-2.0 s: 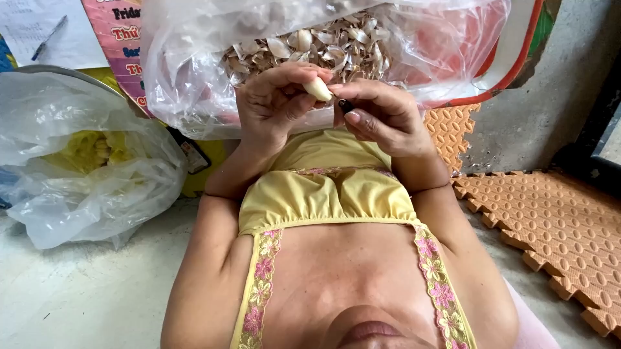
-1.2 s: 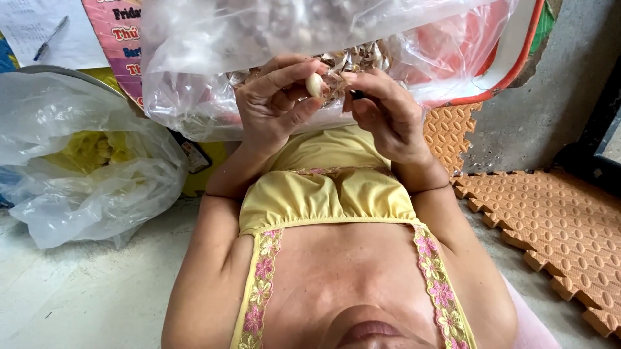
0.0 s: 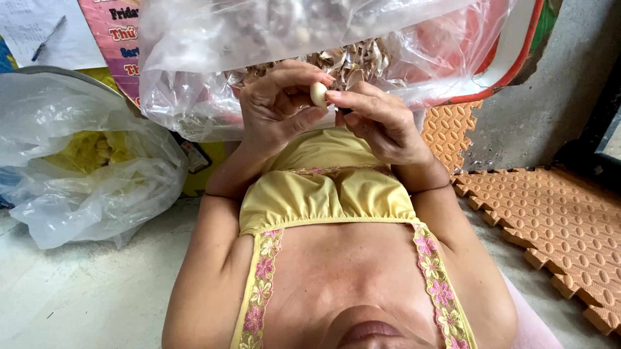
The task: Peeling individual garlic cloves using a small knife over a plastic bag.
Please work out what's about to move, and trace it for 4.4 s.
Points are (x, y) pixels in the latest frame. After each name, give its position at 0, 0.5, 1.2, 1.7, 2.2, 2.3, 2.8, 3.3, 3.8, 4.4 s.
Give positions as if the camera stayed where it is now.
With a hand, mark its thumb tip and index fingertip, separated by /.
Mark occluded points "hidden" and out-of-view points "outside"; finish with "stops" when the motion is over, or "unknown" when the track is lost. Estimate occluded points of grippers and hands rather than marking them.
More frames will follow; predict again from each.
pale garlic clove: (318, 94) (328, 102) (326, 105) (325, 102) (323, 102) (324, 101) (324, 103) (325, 101) (324, 96) (319, 99)
small black-handled knife: (344, 110) (367, 111) (348, 118) (351, 119) (352, 118) (352, 118) (353, 117) (355, 114) (346, 108) (346, 111)
left hand: (323, 112)/(318, 80) (329, 118)/(322, 68) (330, 123)/(330, 92) (329, 122)/(325, 88) (327, 119)/(321, 89) (328, 119)/(322, 85) (329, 122)/(318, 84) (332, 121)/(326, 85) (332, 110)/(321, 76) (328, 116)/(321, 85)
right hand: (348, 117)/(330, 95) (371, 117)/(355, 100) (351, 126)/(336, 99) (348, 131)/(336, 99) (347, 111)/(329, 100) (350, 111)/(331, 101) (357, 124)/(339, 90) (355, 119)/(339, 94) (351, 110)/(335, 90) (348, 116)/(333, 94)

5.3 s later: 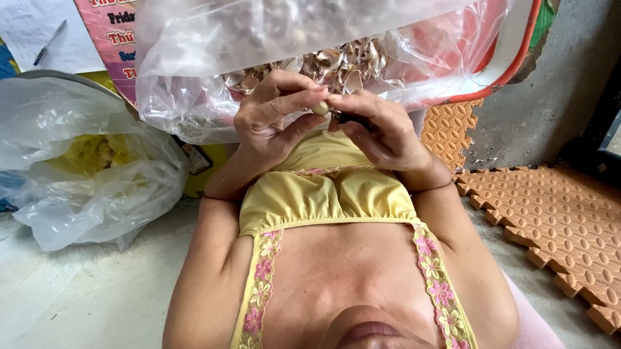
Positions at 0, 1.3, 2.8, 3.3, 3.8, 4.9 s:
left hand: (325, 117)/(325, 95) (315, 122)/(313, 97) (319, 121)/(308, 105) (313, 124)/(307, 100) (315, 125)/(307, 101) (316, 120)/(310, 98)
right hand: (344, 125)/(330, 96) (353, 125)/(339, 90) (338, 122)/(320, 109) (335, 131)/(323, 100) (336, 125)/(324, 110) (342, 123)/(326, 108)

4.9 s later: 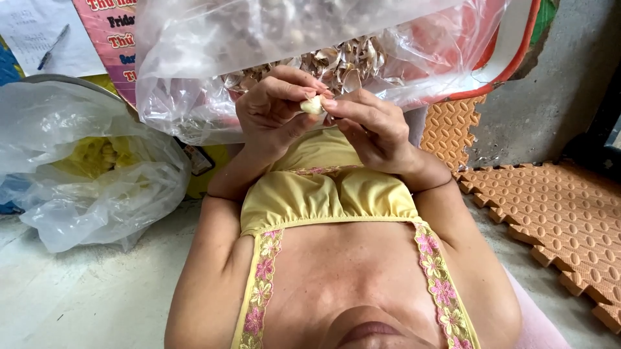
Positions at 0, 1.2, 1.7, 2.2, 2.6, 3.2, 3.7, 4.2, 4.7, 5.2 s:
small black-handled knife: hidden (343, 118) (357, 107) (371, 96) (348, 115) (340, 111) (346, 110) stops
left hand: (316, 116)/(310, 95) (305, 117)/(296, 92) (311, 115)/(304, 86) (325, 124)/(316, 83) (327, 117)/(314, 96) (326, 114)/(313, 96) (321, 113)/(315, 87) (322, 115)/(310, 91) (322, 116)/(314, 89) (330, 111)/(318, 95)
right hand: (342, 119)/(326, 104) (340, 125)/(332, 97) (343, 114)/(326, 105) (367, 100)/(357, 73) (345, 120)/(330, 88) (346, 114)/(329, 98) (352, 115)/(338, 92) (338, 113)/(323, 95) (349, 118)/(334, 93) (338, 111)/(324, 92)

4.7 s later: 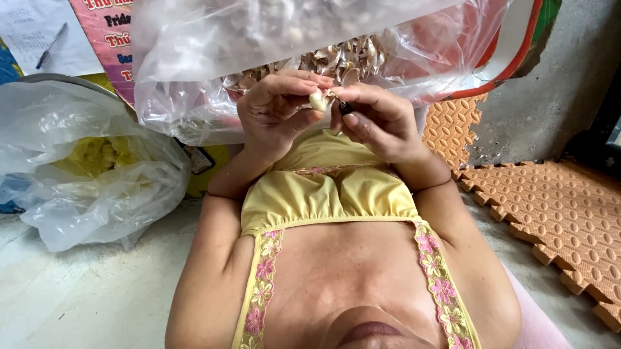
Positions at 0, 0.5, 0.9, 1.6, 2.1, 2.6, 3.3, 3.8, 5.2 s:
small black-handled knife: (344, 108) (348, 107) (350, 107) (344, 109) (370, 113) (343, 106) (343, 104) (361, 89) (346, 109)
left hand: (323, 114)/(315, 87) (332, 109)/(319, 93) (321, 111)/(313, 88) (330, 118)/(320, 94) (300, 105)/(301, 79) (319, 107)/(308, 85) (316, 107)/(307, 87) (316, 106)/(312, 85) (331, 114)/(326, 93)
right hand: (350, 116)/(335, 91) (340, 108)/(325, 90) (359, 115)/(345, 91) (352, 116)/(337, 95) (378, 125)/(367, 107) (342, 114)/(333, 89) (345, 113)/(333, 90) (363, 102)/(354, 66) (356, 115)/(341, 92)

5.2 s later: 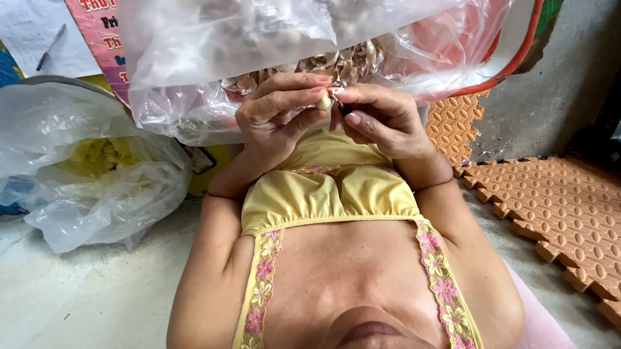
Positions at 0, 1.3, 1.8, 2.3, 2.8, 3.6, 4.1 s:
pale garlic clove: (324, 100) (323, 96) (325, 96) (308, 92) (317, 90) (320, 103) (327, 106)
small black-handled knife: (343, 109) (344, 111) (346, 105) (358, 78) (345, 107) (347, 113) (348, 105)
left hand: (328, 114)/(322, 93) (327, 107)/(323, 88) (322, 107)/(323, 91) (300, 104)/(298, 81) (316, 104)/(302, 96) (324, 115)/(315, 111) (325, 118)/(320, 115)
right hand: (354, 115)/(338, 92) (357, 111)/(344, 79) (351, 113)/(335, 89) (364, 92)/(358, 51) (345, 122)/(339, 81) (348, 119)/(338, 93) (351, 113)/(344, 91)

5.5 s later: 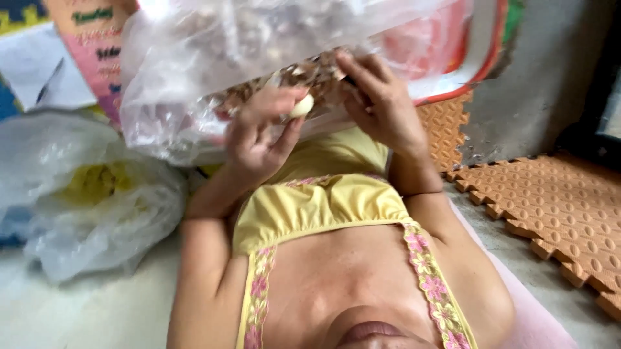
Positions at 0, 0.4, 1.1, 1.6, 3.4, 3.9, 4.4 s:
small black-handled knife: (350, 82) (324, 95) (329, 90) (350, 65) (384, 53) (384, 57) (384, 72)
clear plastic bag of garlic skins: (289, 68) (289, 68) (289, 68) (299, 49) stops
left hand: (303, 120)/(292, 107) (301, 2)/outside unknown
right hand: (344, 88)/(337, 58) (322, 100)/(309, 74) (329, 96)/(315, 69) (344, 71)/(337, 39) (367, 49)/(371, 37) (367, 53)/(361, 35) (368, 77)/(360, 43)

